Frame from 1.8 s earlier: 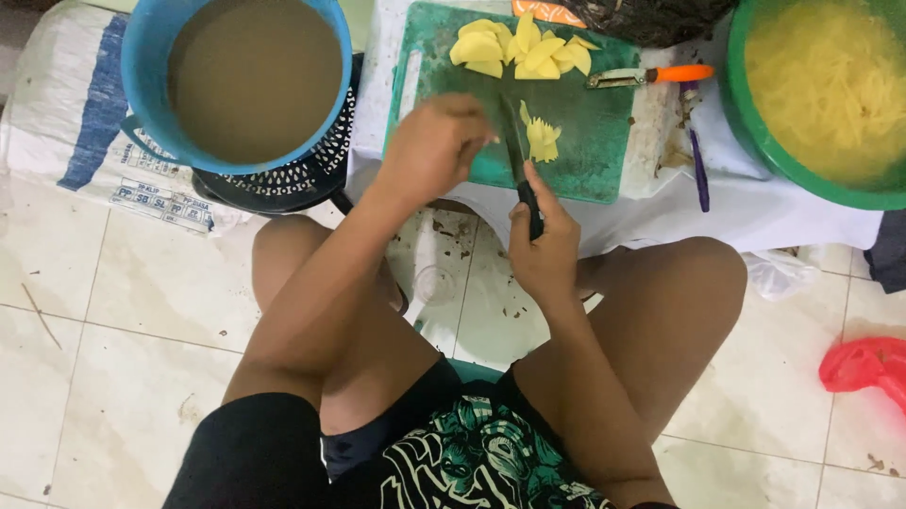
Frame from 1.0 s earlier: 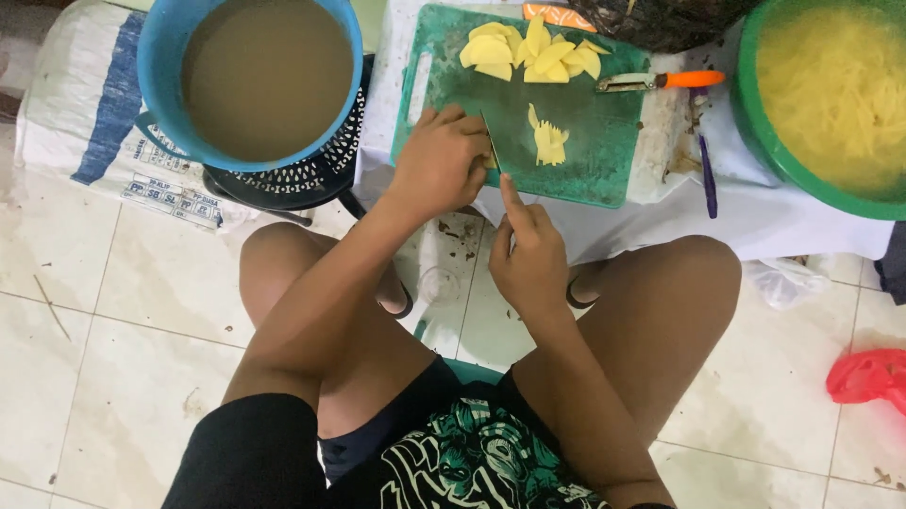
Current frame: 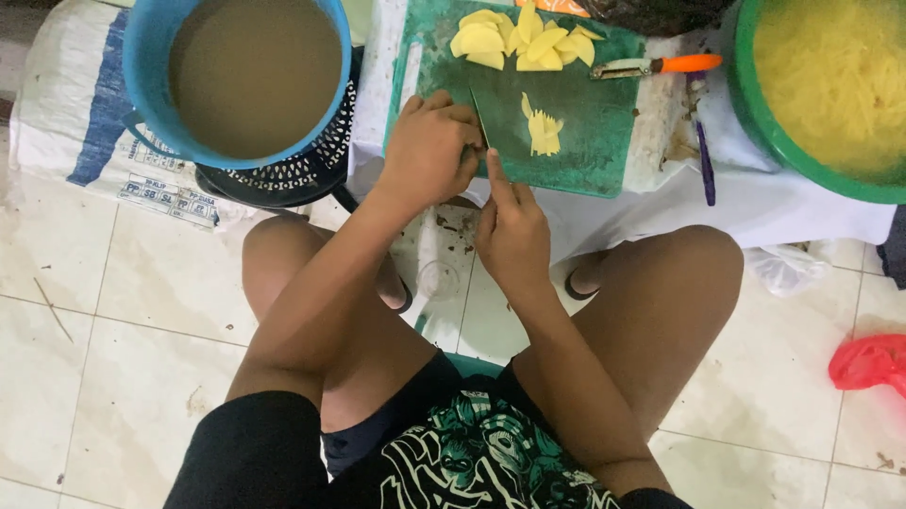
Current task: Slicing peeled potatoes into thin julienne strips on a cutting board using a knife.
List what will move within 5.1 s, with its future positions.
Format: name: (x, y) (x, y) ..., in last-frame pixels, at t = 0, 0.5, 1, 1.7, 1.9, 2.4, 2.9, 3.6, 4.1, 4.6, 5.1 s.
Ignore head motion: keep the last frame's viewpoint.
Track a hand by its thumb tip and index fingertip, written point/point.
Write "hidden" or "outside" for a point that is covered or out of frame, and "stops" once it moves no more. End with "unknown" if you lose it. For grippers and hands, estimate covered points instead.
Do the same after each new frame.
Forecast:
black-handled kitchen knife: (488, 151) (491, 166) (487, 160) (486, 163) (487, 168) (483, 154) (494, 154) (485, 170) (496, 146) (483, 165) (481, 146)
right hand: (496, 203)/(493, 152) (496, 221)/(494, 171) (492, 215)/(491, 165) (493, 219)/(491, 168) (493, 223)/(492, 172) (488, 207)/(488, 158) (498, 210)/(499, 159) (487, 224)/(490, 172) (497, 199)/(500, 147) (485, 222)/(486, 170) (485, 198)/(486, 147)

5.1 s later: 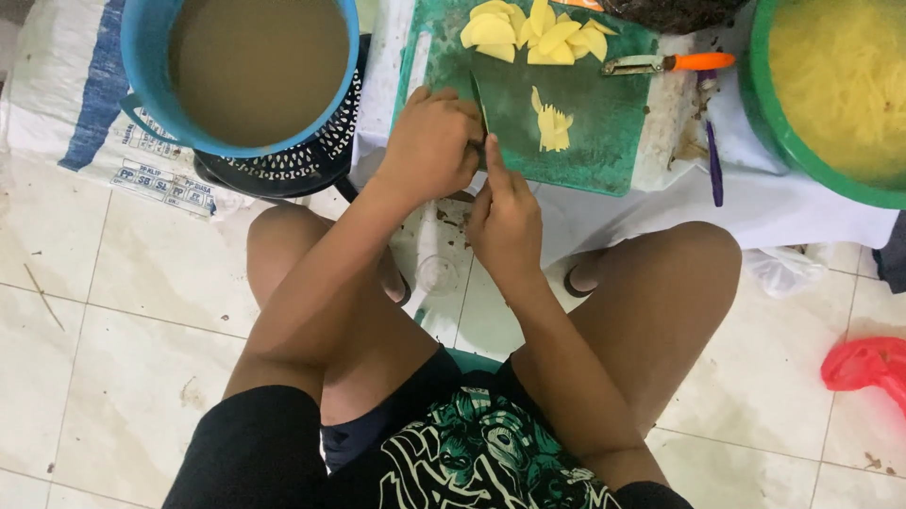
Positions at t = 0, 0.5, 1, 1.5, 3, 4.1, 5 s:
black-handled kitchen knife: (488, 137) (488, 155) (486, 152) (489, 143) (540, 167) (530, 178) (560, 163)
left hand: (465, 148)/(468, 150) (453, 141)/(455, 141) (456, 146)/(468, 147) (462, 148)/(464, 144) (483, 136)/(489, 134) (474, 115)/(491, 113) (538, 159)/(541, 144)
right hand: (490, 191)/(494, 138) (490, 216)/(495, 162) (489, 209)/(490, 157) (491, 199)/(489, 147) (549, 218)/(550, 169) (549, 227)/(540, 184) (565, 204)/(565, 167)

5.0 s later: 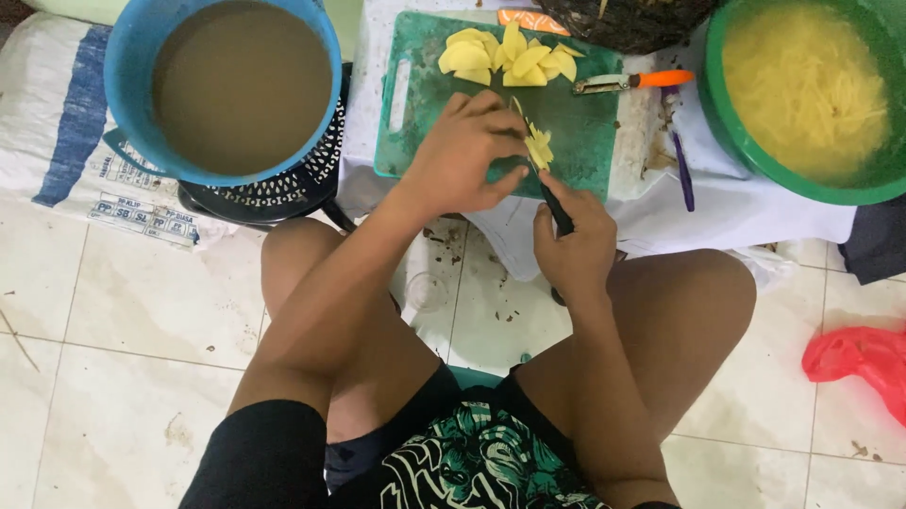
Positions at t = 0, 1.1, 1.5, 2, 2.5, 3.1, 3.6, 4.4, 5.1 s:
black-handled kitchen knife: (539, 174) (538, 162) (540, 161) (540, 161) (516, 168) (511, 170) (498, 181) (485, 177) (484, 177)
yellow potato slice: hidden hidden hidden hidden (445, 105) (476, 157) (479, 161) stops
left hand: (518, 170)/(520, 156) (453, 85)/(462, 57) (455, 67)/(471, 38) (464, 54)/(468, 46) (440, 112)/(445, 99) (477, 177)/(468, 158) (463, 174)/(466, 168) (466, 164)/(468, 166) (461, 162)/(466, 163)
right hand: (546, 212)/(544, 177) (535, 203)/(547, 171) (539, 206)/(551, 171) (539, 204)/(549, 172) (520, 211)/(526, 176) (523, 204)/(520, 173) (500, 229)/(504, 182) (494, 231)/(490, 182) (491, 225)/(491, 178)

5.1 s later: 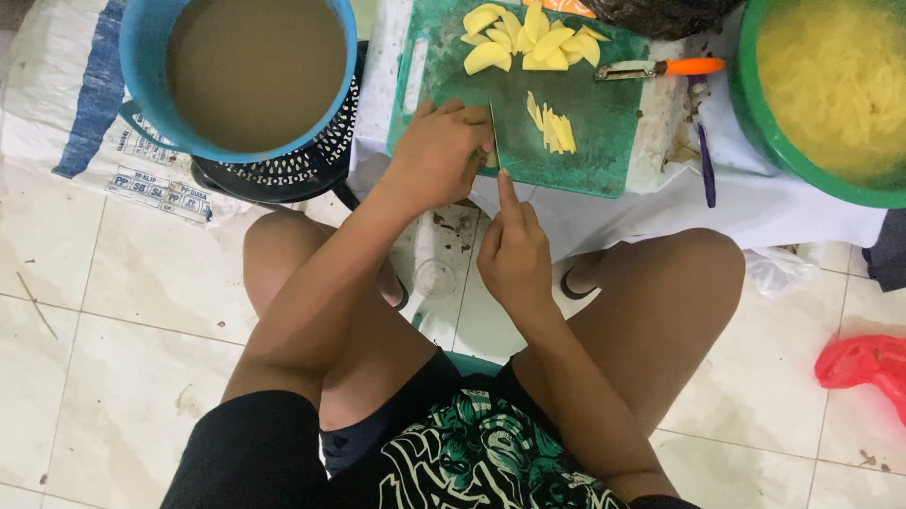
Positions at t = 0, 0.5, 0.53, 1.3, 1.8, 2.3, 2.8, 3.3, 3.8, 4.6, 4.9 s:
black-handled kitchen knife: (500, 168) (526, 159) (530, 156) (502, 169) (500, 168) (506, 153) (497, 164) (495, 162) (509, 157) (494, 164) (491, 147)
right hand: (505, 218)/(506, 170) (526, 213)/(533, 163) (529, 210)/(535, 161) (514, 221)/(505, 173) (512, 222)/(506, 172) (512, 202)/(511, 155) (501, 223)/(501, 169) (498, 220)/(501, 168) (510, 213)/(514, 161) (496, 222)/(499, 170) (492, 202)/(495, 152)

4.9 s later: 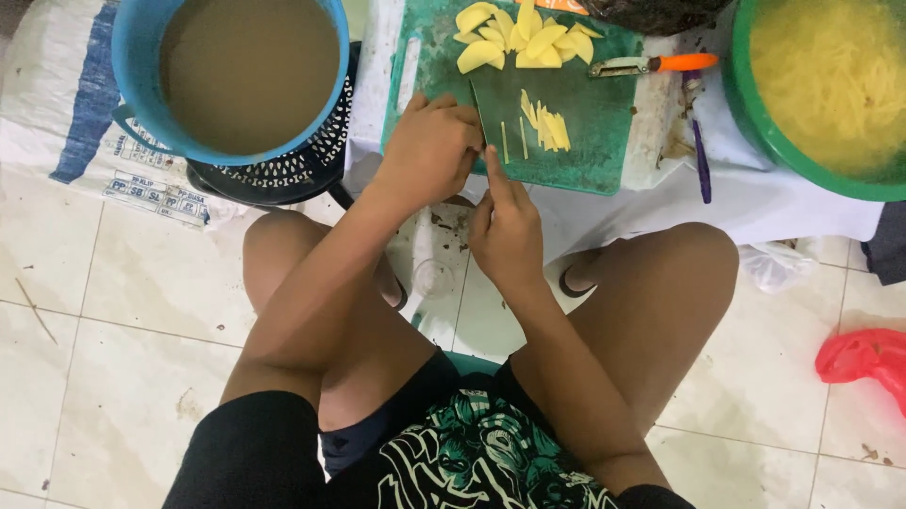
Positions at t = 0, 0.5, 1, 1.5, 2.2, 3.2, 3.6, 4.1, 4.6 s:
black-handled kitchen knife: (487, 146) (490, 162) (486, 159) (495, 140) (486, 165) (470, 164) (521, 154) (546, 143) (549, 167)
left hand: (466, 149)/(468, 155) (465, 150)/(472, 158) (465, 150)/(473, 156) (461, 154)/(469, 155) (459, 155)/(468, 158) (424, 122)/(428, 118) (445, 130)/(456, 121) (549, 162)/(538, 149) (555, 151)/(549, 130)
right hand: (489, 200)/(491, 151) (494, 218)/(497, 167) (488, 215)/(492, 166) (494, 195)/(501, 142) (489, 225)/(493, 172) (481, 219)/(479, 168) (527, 205)/(523, 163) (555, 197)/(539, 168) (553, 203)/(533, 175)

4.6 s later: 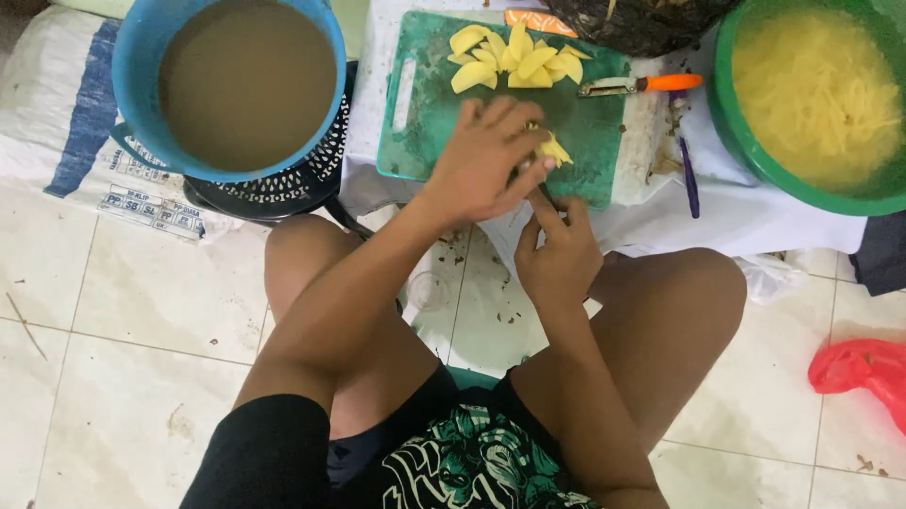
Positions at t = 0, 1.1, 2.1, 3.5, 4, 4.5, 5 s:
black-handled kitchen knife: (542, 178) (582, 158) (640, 92) (502, 198) (490, 193) stops
yellow potato slice: hidden hidden (462, 75) (478, 169) (469, 169) stops
left hand: (549, 162)/(542, 142) (476, 91)/(477, 50) (455, 89)/(458, 70) (463, 167)/(464, 163) (461, 164)/(462, 167) stops
right hand: (546, 213)/(527, 186) (594, 199)/(598, 162) (644, 131)/(639, 110) (517, 237)/(514, 195) (509, 231)/(495, 192) stops

